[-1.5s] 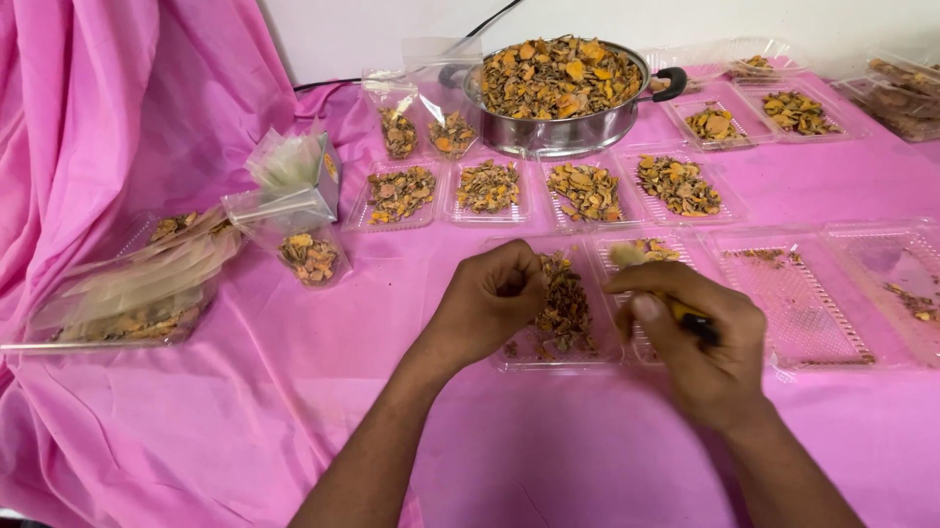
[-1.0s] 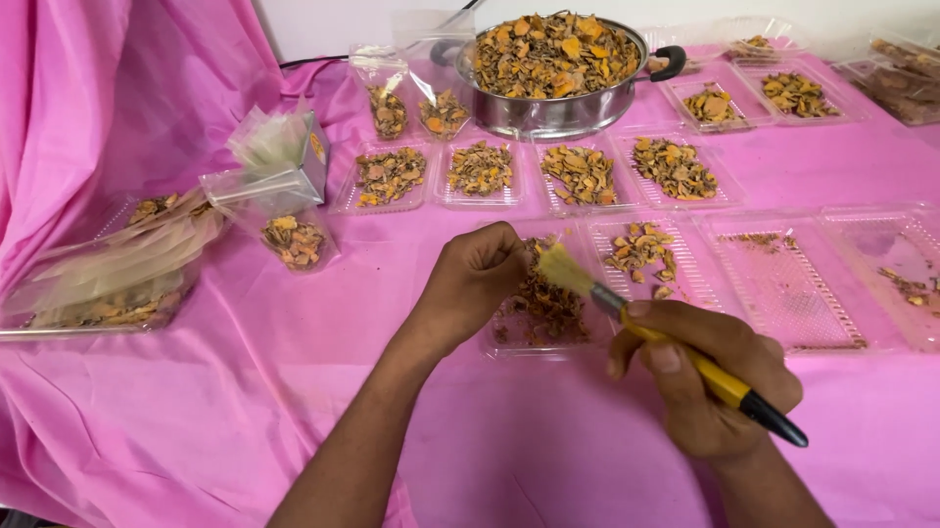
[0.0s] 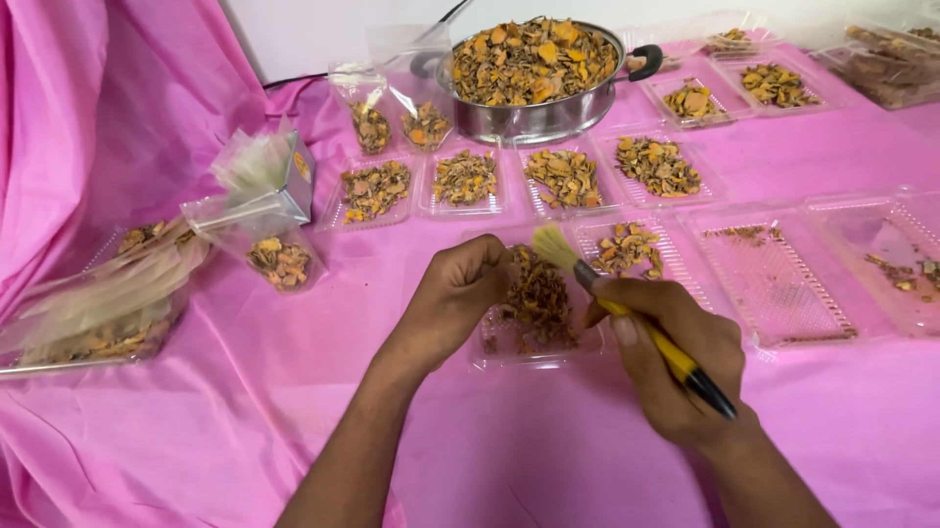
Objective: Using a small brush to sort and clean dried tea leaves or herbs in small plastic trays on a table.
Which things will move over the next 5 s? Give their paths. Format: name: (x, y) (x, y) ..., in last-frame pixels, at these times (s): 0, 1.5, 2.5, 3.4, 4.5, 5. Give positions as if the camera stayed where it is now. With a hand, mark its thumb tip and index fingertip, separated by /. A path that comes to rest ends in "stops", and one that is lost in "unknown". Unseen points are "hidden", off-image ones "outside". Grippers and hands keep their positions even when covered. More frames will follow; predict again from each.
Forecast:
small paintbrush with yellow and black handle: (629, 315) (596, 289) (606, 324) (581, 271) (653, 264) (637, 268)
small pinch of dried herb pieces: (513, 258) (547, 277) (509, 262) (528, 274) hidden hidden
left hand: (513, 269)/(492, 290) (540, 281)/(537, 298) (500, 278)/(501, 279) (521, 284)/(513, 293) (500, 279)/(500, 280) (537, 281)/(550, 283)
right hand: (625, 320)/(604, 287) (558, 294)/(555, 283) (599, 320)/(573, 299) (546, 287)/(539, 279) (619, 268)/(600, 270) (617, 275)/(592, 264)

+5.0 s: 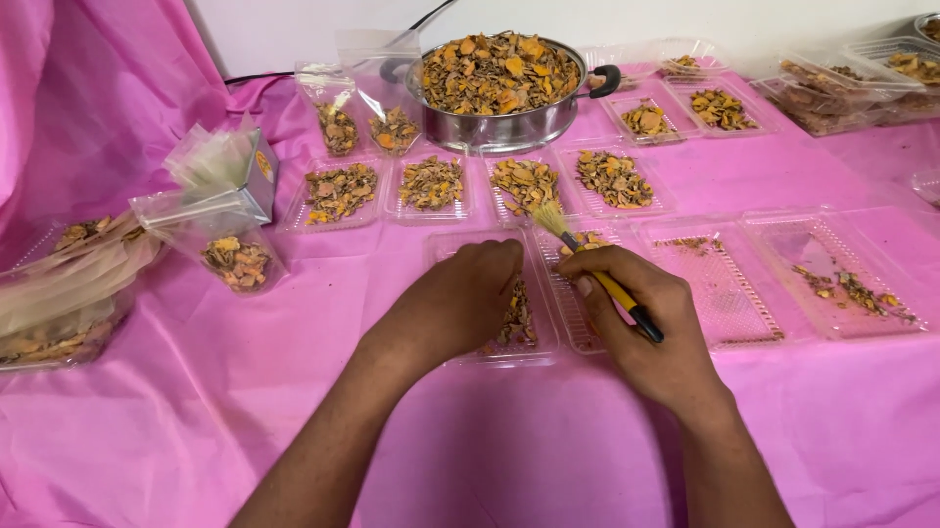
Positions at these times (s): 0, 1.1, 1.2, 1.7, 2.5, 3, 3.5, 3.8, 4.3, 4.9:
small paintbrush with yellow and black handle: (596, 273) (566, 290) (560, 293) (560, 295) (574, 333) (564, 340) (558, 339) (560, 324) (554, 298) (571, 290)
small pinch of dried herb pieces: hidden (517, 284) (522, 292) (522, 291) (491, 265) (480, 261) (479, 264) (479, 260) (507, 296) (526, 288)
left hand: (503, 285)/(515, 287) (504, 292)/(507, 297) (513, 299)/(518, 303) (522, 302)/(519, 315) (483, 286)/(475, 291) (480, 279)/(465, 283) (472, 277)/(464, 280) (473, 272)/(467, 278) (503, 306)/(505, 316) (525, 305)/(531, 298)
right hand: (578, 279)/(554, 268) (530, 304)/(527, 287) (525, 303)/(520, 289) (531, 302)/(524, 291) (561, 330)/(548, 314) (553, 336)/(546, 303) (547, 335)/(527, 331) (553, 328)/(537, 307) (526, 299)/(511, 294) (533, 288)/(527, 283)

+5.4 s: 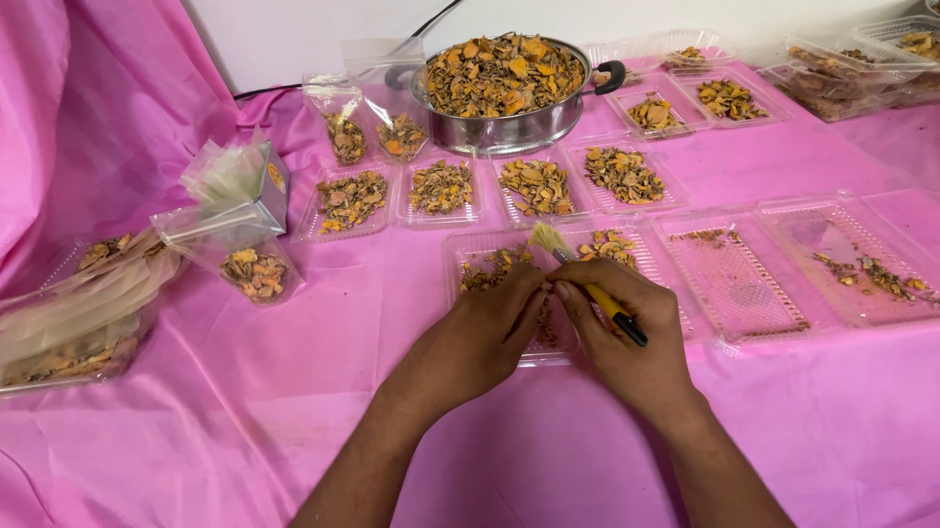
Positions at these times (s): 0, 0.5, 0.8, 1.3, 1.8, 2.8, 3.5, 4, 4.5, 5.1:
small paintbrush with yellow and black handle: (589, 285) (632, 333) (644, 319) (613, 329) (621, 334) (630, 343) (654, 294) (593, 293) (669, 255) (597, 286)
small pinch of dried herb pieces: (546, 285) (532, 268) (531, 261) (498, 262) (499, 267) (514, 268) (518, 272) (550, 301) (517, 275) hidden
left hand: (542, 305)/(547, 297) (525, 292)/(508, 310) (520, 285)/(514, 303) (484, 282)/(486, 287) (489, 279)/(492, 280) (514, 280)/(501, 297) (519, 281)/(502, 303) (550, 307)/(537, 331) (511, 282)/(516, 294) (516, 285)/(517, 300)
right hand: (557, 280)/(547, 280) (610, 318)/(590, 304) (622, 307)/(600, 295) (600, 324)/(576, 298) (619, 334)/(605, 300) (617, 336)/(591, 307) (637, 291)/(611, 275) (560, 310)/(558, 300) (637, 253)/(635, 260) (562, 335)/(545, 323)

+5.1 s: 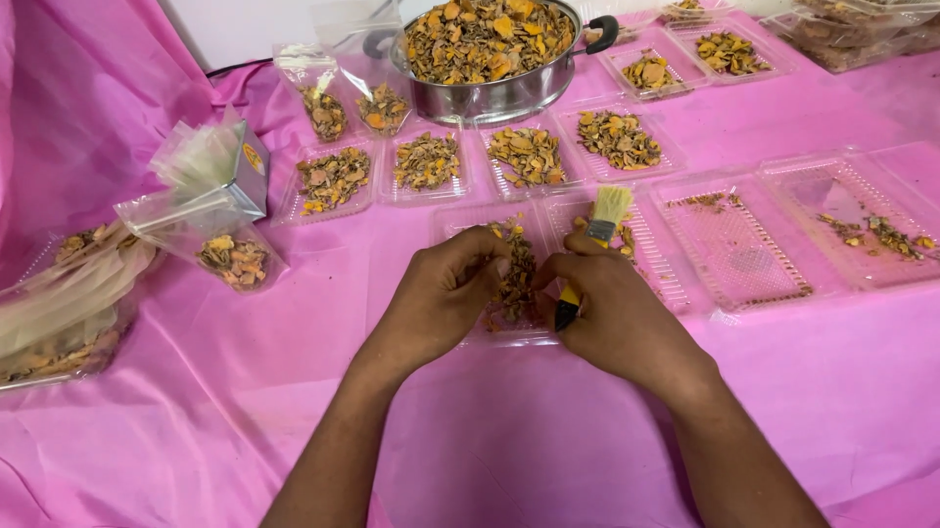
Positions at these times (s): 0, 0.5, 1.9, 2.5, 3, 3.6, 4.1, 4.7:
small paintbrush with yellow and black handle: (589, 260) (588, 256) (581, 254) (584, 303) (577, 255) (570, 254) (610, 266) (609, 287)
small pinch of dried herb pieces: hidden hidden (512, 256) (485, 235) (495, 239) (522, 274) (503, 258) (481, 259)
left hand: (502, 262)/(503, 278) (506, 273)/(514, 287) (502, 273)/(510, 275) (486, 247)/(488, 261) (492, 253)/(482, 276) (512, 274)/(515, 292) (490, 282)/(489, 290) (474, 285)/(482, 285)
right hand: (553, 312)/(535, 300) (560, 311)/(531, 301) (534, 261)/(516, 227) (595, 294)/(553, 277) (554, 273)/(535, 257) (554, 281)/(537, 270) (580, 272)/(563, 245) (599, 304)/(576, 274)

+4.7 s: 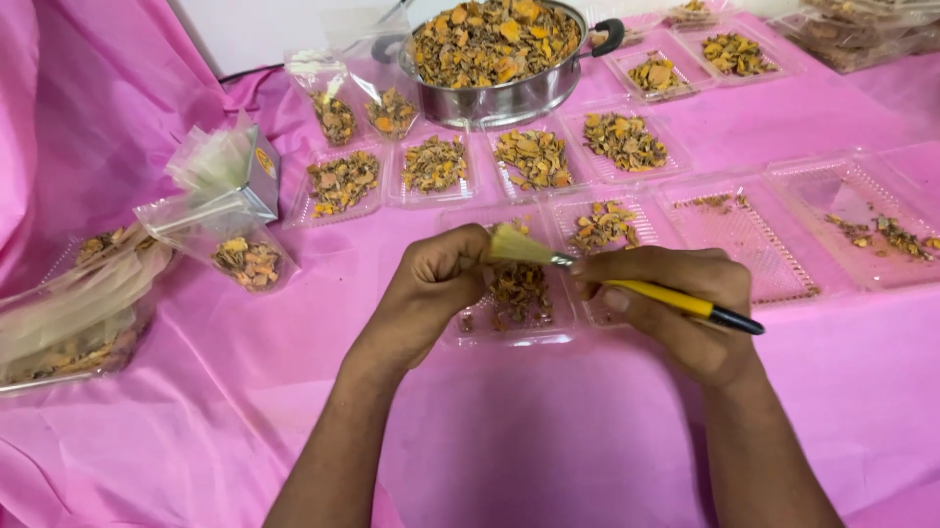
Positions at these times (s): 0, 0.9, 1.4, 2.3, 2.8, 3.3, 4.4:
small paintbrush with yellow and black handle: (617, 282) (621, 242) (573, 267) (593, 314) (587, 309) (573, 267) (567, 294)
small pinch of dried herb pieces: (491, 255) (513, 270) (527, 279) (481, 231) (481, 232) (515, 257) (522, 271)
left hand: (484, 281)/(492, 281) (488, 287)/(503, 283) (518, 289)/(522, 290) (472, 239)/(479, 246) (472, 237)/(471, 256) (501, 277)/(484, 297) (512, 276)/(513, 288)
right hand: (607, 298)/(585, 269) (600, 263)/(572, 246) (540, 292)/(540, 273) (576, 307)/(555, 281) (576, 308)/(563, 266) (530, 287)/(528, 256) (529, 295)/(531, 275)

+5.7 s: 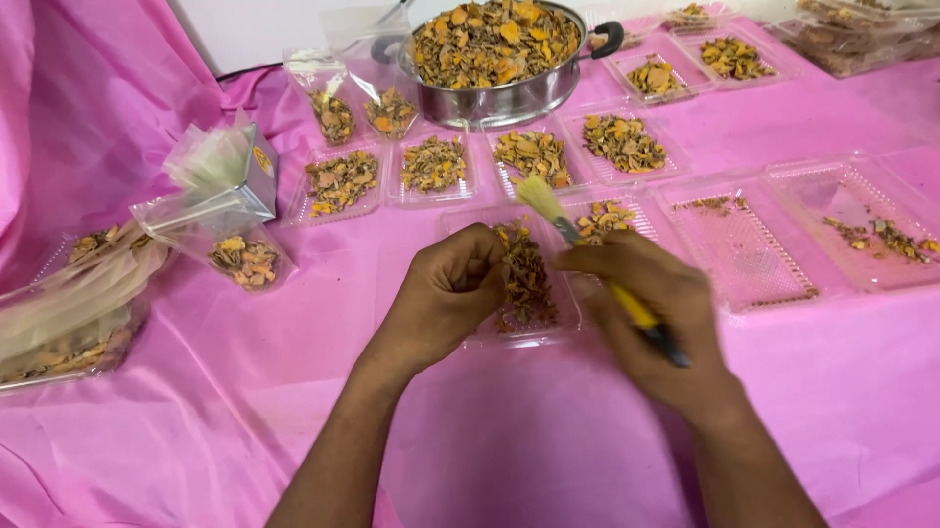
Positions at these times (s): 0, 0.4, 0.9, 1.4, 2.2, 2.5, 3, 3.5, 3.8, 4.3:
small paintbrush with yellow and black handle: (602, 271) (573, 274) (589, 299) (655, 265) (665, 242) (584, 263) (618, 204) (544, 220) (533, 218) (506, 214)
small pinch of dried herb pieces: (504, 249) (527, 260) (488, 240) (482, 238) (505, 250) (534, 270) hidden hidden hidden hidden
left hand: (495, 279)/(482, 288) (518, 267)/(507, 296) (486, 245)/(478, 279) (483, 236)/(472, 270) (504, 255)/(490, 283) (527, 272)/(529, 293) (464, 258)/(473, 271) stops
right hand: (579, 281)/(557, 267) (547, 281)/(538, 262) (568, 294)/(555, 271) (632, 245)/(631, 230) (640, 239)/(627, 222) (550, 280)/(543, 273) (584, 230)/(544, 207) (528, 287)/(510, 280) (527, 282)/(507, 277) (513, 276)/(492, 264)

